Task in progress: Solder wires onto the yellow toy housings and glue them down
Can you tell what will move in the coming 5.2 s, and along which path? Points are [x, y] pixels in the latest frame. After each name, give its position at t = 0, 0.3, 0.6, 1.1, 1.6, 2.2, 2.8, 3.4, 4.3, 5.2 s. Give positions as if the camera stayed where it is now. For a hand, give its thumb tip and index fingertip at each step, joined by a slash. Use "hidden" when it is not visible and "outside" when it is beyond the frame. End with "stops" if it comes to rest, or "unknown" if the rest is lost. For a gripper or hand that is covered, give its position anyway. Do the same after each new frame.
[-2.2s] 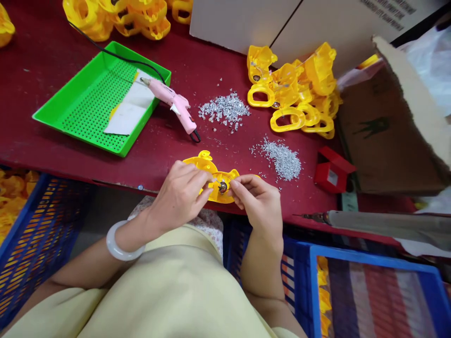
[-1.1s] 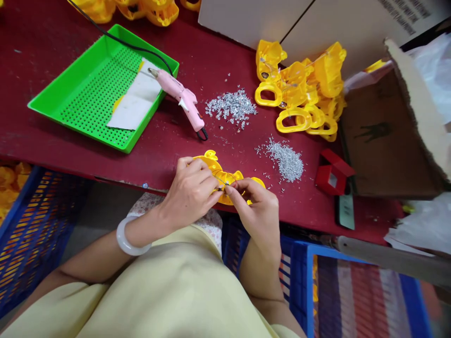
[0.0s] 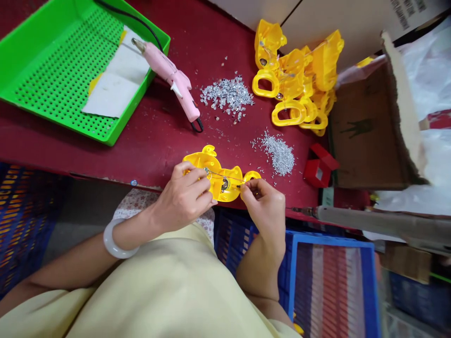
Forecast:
yellow duck-shaped toy housing: [220, 181] [219, 181] [218, 180] [222, 178] [225, 175] [224, 175] [224, 175] [225, 180] [174, 161] [155, 172]
left hand: [216, 196]/[203, 200] [216, 198]/[204, 200] [217, 197]/[206, 199] [220, 194]/[210, 197] [220, 194]/[223, 188] [218, 194]/[219, 190] [220, 192]/[220, 188] [210, 163]/[217, 149] [209, 189]/[204, 183] [200, 171]/[197, 174]
right hand: [243, 187]/[243, 191] [241, 187]/[242, 189] [241, 185]/[242, 186] [241, 192]/[234, 184] [251, 193]/[242, 181] [251, 191]/[242, 179] [249, 190]/[240, 183] [247, 195]/[241, 182] [219, 174]/[208, 166] [219, 177]/[217, 175]

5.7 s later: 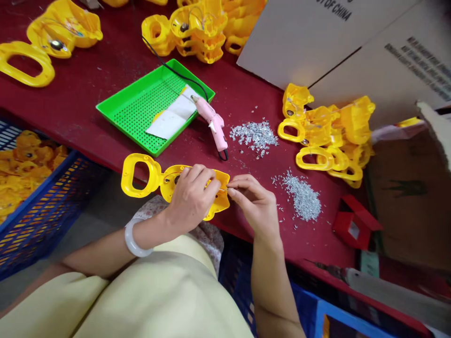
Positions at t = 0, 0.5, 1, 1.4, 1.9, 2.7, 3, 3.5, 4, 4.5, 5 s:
yellow duck-shaped toy housing: [176, 182] [144, 164] [120, 153] [121, 154] [120, 153] [120, 154] [120, 154] [120, 155] [120, 155] [119, 155] [125, 156]
pink hot glue gun: [211, 118] [212, 121] [226, 128] [217, 151] [213, 150] [214, 168] [216, 165] [216, 160] [214, 162] [219, 143] [192, 106]
left hand: [219, 187]/[215, 189] [183, 162]/[185, 165] [158, 141]/[161, 148] [157, 140]/[161, 149] [158, 140]/[160, 149] [156, 139]/[160, 150] [156, 139]/[160, 151] [156, 140]/[160, 150] [156, 139]/[160, 150] [157, 139]/[159, 150] [166, 148]/[168, 150]
right hand: [231, 189]/[230, 185] [208, 129]/[214, 136] [214, 153]/[212, 146] [205, 171]/[207, 173] [203, 170]/[204, 172] [216, 178]/[206, 165] [216, 177]/[208, 164] [212, 177]/[209, 167] [207, 181]/[207, 180] [211, 164]/[212, 164] [189, 114]/[195, 122]

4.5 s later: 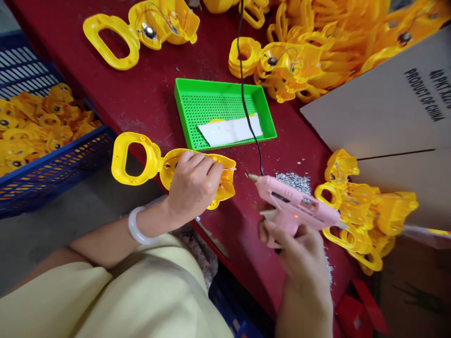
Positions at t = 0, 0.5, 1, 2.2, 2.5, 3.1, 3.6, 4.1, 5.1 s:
yellow duck-shaped toy housing: [173, 168] [181, 174] [185, 174] [186, 172] [185, 170] [184, 169] [184, 169] [186, 169] [188, 168]
pink hot glue gun: [293, 207] [263, 145] stops
left hand: [220, 169]/[215, 178] [228, 183]/[227, 184] [232, 187]/[231, 190] [233, 191]/[234, 192] [234, 192]/[234, 193] [232, 191]/[232, 193] [232, 192]/[232, 193] [229, 196]/[235, 192] [233, 197]/[237, 190]
right hand: [266, 218]/[263, 214] [257, 152]/[252, 156] [248, 195]/[247, 193] [244, 195]/[241, 197] [242, 194]/[240, 196] [241, 195]/[240, 198] [240, 193]/[239, 195] [243, 191]/[241, 187] [243, 190]/[242, 181]

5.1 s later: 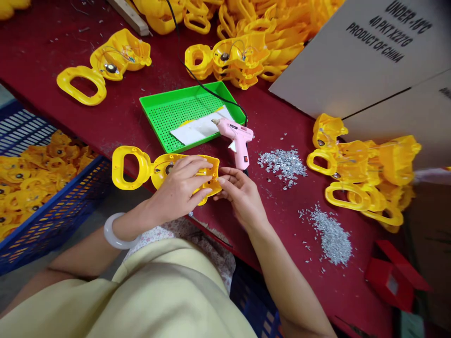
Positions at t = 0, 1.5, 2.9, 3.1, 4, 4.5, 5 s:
yellow duck-shaped toy housing: [166, 172] [169, 175] [107, 47] stops
yellow duck-shaped toy housing: [399, 164] [399, 164] [399, 164] [399, 164] [434, 145] outside [279, 209]
left hand: [212, 187]/[216, 180] [172, 194]/[174, 171] unknown
right hand: [219, 178]/[222, 171] [239, 213]/[241, 216] [294, 180]/[286, 187] [370, 155]/[366, 159] unknown

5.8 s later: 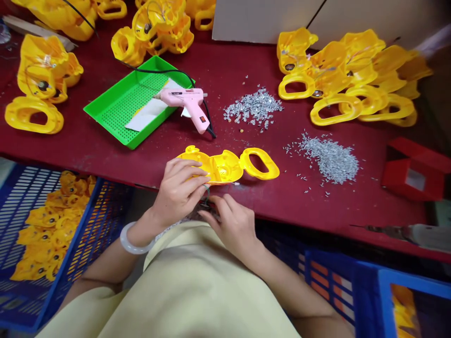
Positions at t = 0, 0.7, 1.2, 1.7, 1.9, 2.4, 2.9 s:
yellow duck-shaped toy housing: [224, 167] [210, 169] [209, 169] [215, 171] [216, 169] [219, 168] [221, 167]
left hand: [205, 184]/[210, 183] [195, 182]/[202, 175] [191, 185]/[206, 174] [194, 176]/[194, 140] [189, 176]/[177, 133] [193, 182]/[205, 169] [218, 191]/[217, 190]
right hand: [204, 211]/[209, 202] [238, 176]/[229, 175] [241, 184]/[238, 170] [248, 199]/[248, 188] [241, 183]/[241, 173] [227, 174]/[225, 172] [227, 171]/[226, 171]

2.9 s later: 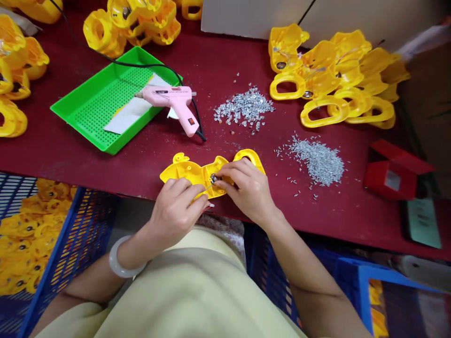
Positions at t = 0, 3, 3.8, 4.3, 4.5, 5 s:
yellow duck-shaped toy housing: [211, 176] [213, 166] [213, 166] [213, 166] [216, 165] [224, 173]
gray electric screwdriver: [421, 270] outside hidden hidden hidden hidden
left hand: [208, 201]/[207, 200] [255, 141]/[256, 143] [234, 215]/[232, 216] [231, 212]/[231, 197] [221, 194]/[224, 163] [220, 184]/[228, 156]
right hand: [218, 178]/[216, 178] outside unknown

